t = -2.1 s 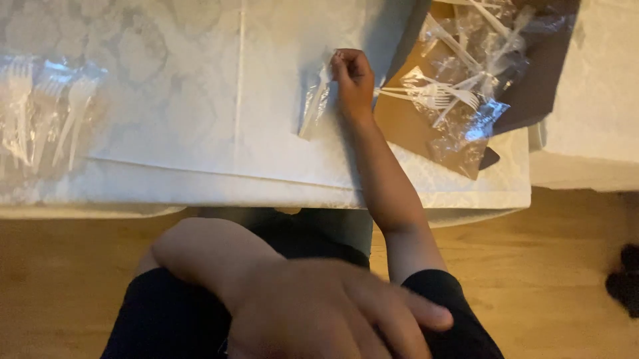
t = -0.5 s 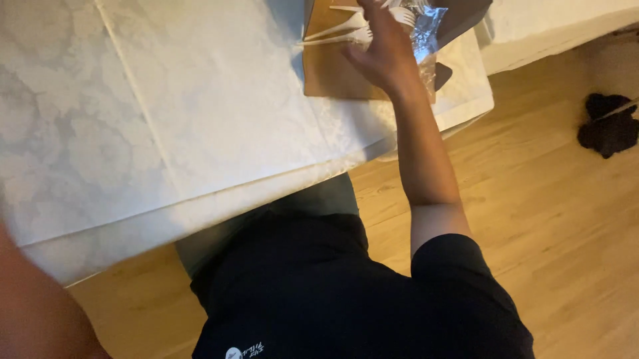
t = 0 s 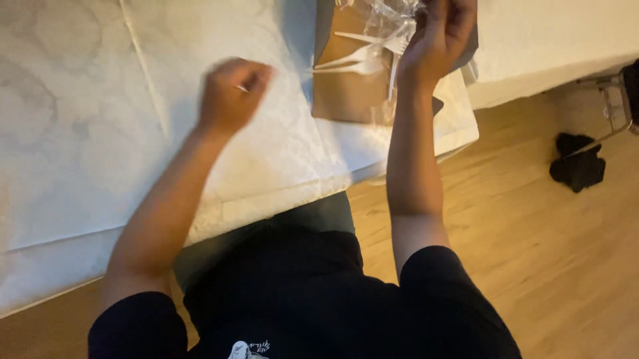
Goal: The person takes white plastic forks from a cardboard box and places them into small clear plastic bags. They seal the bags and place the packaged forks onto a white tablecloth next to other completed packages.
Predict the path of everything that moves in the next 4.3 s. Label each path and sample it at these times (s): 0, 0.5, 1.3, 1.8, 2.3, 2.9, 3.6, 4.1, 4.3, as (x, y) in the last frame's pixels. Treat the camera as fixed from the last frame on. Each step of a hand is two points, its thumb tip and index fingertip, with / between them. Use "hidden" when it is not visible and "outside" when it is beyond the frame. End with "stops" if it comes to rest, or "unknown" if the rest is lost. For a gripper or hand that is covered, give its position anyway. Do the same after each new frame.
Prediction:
small clear plastic bag: (397, 25) (156, 83) (100, 88) (141, 72) (140, 76) (152, 45) (124, 89) (163, 85) (176, 84)
left hand: (267, 74)/(266, 79) (183, 46)/(186, 27) (126, 32)/(142, 37) (215, 49)/(232, 51) (122, 41)/(134, 34) (196, 50)/(220, 33) (137, 36)/(152, 32) unknown
right hand: (435, 2)/(437, 0) (244, 98)/(239, 80) (225, 112)/(235, 115) (233, 80)/(237, 81) (236, 93)/(239, 98) (233, 88)/(231, 69) (224, 118)/(245, 130) (326, 114)/(345, 87) (372, 127)/(386, 105)

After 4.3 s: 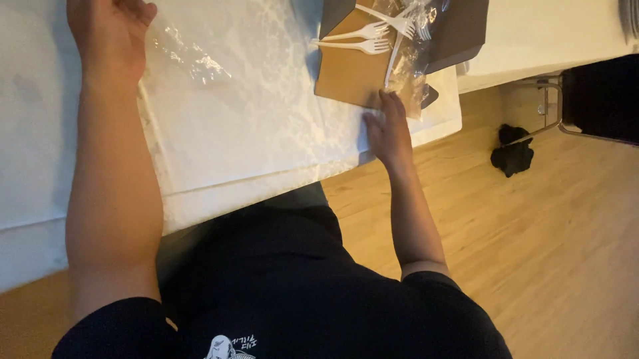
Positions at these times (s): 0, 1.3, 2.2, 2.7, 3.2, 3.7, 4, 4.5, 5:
small clear plastic bag: (187, 54) (185, 85) (223, 103) (224, 109) (227, 102) (176, 5) (176, 9) (181, 18) (173, 34)
white plastic fork: (354, 46) (363, 71) outside (274, 9) (250, 61) outside (224, 10) (182, 23) (192, 36)
left hand: outside outside (236, 30)/(238, 34) (252, 43)/(253, 48) (253, 41)/(244, 62) (219, 23)/(225, 9) (208, 6)/outside (228, 16)/(248, 28) (233, 19)/(243, 37)
right hand: (368, 114)/(383, 92) (358, 50)/(367, 60) outside (266, 9)/(284, 11) (264, 17)/(268, 5) outside (288, 1)/outside (247, 31)/(250, 20) (243, 32)/(248, 24)

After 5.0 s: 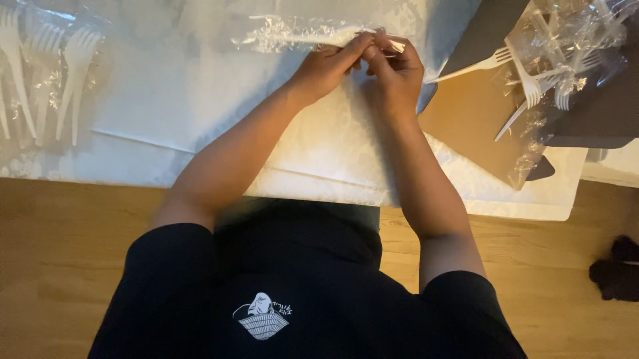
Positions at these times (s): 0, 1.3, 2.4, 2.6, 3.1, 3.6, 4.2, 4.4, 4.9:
small clear plastic bag: (310, 35) (361, 10) (362, 81) (350, 70) (338, 72) (345, 92) (339, 91) (344, 89) (352, 84)
white plastic fork: (324, 40) (294, 19) (365, 81) (353, 66) (337, 68) (346, 96) (341, 92) (342, 94) (352, 89)
left hand: (365, 35)/(367, 53) (334, 3)/(346, 0) (374, 39)/(356, 61) (357, 19)/(345, 34) outside/(318, 19) (358, 34)/(350, 51) (363, 45)/(357, 55) (366, 44)/(362, 55) (374, 60)/(369, 68)
right hand: (369, 48)/(376, 43) (424, 33)/(445, 15) (383, 53)/(385, 39) (339, 75)/(348, 82) (325, 82)/(334, 90) (374, 49)/(383, 23) (388, 54)/(382, 43) (395, 45)/(386, 28) (398, 35)/(382, 35)

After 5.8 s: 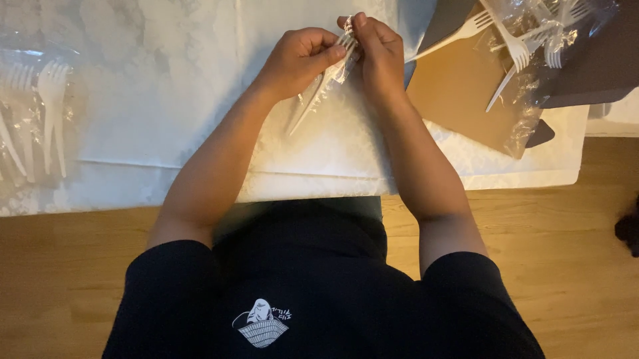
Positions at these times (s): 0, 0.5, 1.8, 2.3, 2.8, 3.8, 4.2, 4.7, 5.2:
small clear plastic bag: hidden hidden hidden hidden hidden outside (380, 12) outside outside
left hand: (343, 49)/(342, 58) (340, 56)/(345, 62) (199, 51)/(214, 45) unknown
right hand: (363, 16)/(342, 23) (353, 50)/(359, 45) outside (392, 1)/outside (378, 59)/(385, 47) outside outside/(370, 6) outside (315, 41)/(317, 41)

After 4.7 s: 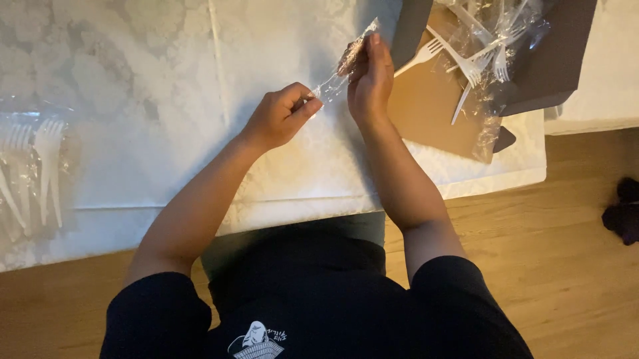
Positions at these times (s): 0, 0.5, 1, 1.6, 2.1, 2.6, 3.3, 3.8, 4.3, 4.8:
small clear plastic bag: (342, 68) (275, 38) (267, 58) (256, 79) (248, 87) (294, 80) (280, 85) (293, 73) (296, 81) (279, 88)
left hand: (315, 104)/(308, 110) (276, 58)/(277, 60) (293, 79)/(297, 77) (180, 29)/(233, 28) (169, 17)/(202, 18) (292, 81)/(298, 56) (271, 63)/(286, 59) (274, 67)/(271, 41) (272, 77)/(283, 51) (278, 61)/(286, 72)
right hand: (375, 36)/(366, 62) (283, 103)/(285, 101) (290, 107)/(292, 117) (290, 103)/(296, 118) (291, 107)/(297, 119) (283, 92)/(303, 105) (281, 97)/(285, 97) (285, 96)/(267, 79) (287, 92)/(284, 94) (285, 100)/(295, 86)

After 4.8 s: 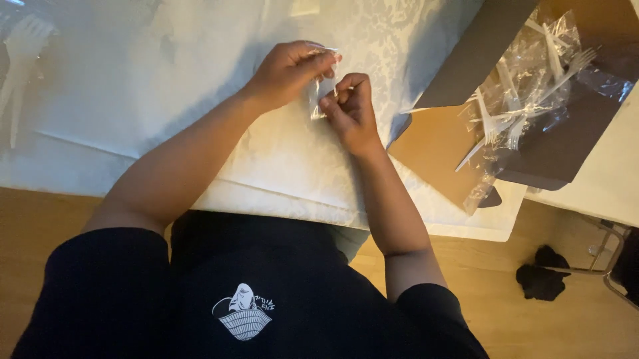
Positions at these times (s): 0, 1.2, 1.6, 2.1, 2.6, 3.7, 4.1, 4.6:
small clear plastic bag: (323, 85) (303, 119) (314, 128) (316, 119) (313, 121) (304, 121) (301, 131) (299, 140)
white plastic fork: (444, 106) (444, 106) (444, 106) (444, 106) (431, 109) (393, 111) (374, 106) (401, 86)
left hand: (336, 58)/(335, 70) (332, 90)/(338, 92) (347, 89)/(343, 94) (343, 85)/(341, 88) (344, 87)/(341, 92) (339, 84)/(337, 89) (344, 87)/(348, 91) (345, 93)/(343, 95)
right hand: (325, 100)/(342, 91) (468, 134)/(456, 128) (391, 123)/(395, 122) (470, 143)/(467, 138) (453, 109)/(466, 102) (405, 92)/(389, 94) (393, 88)/(368, 73) (436, 77)/(422, 81)

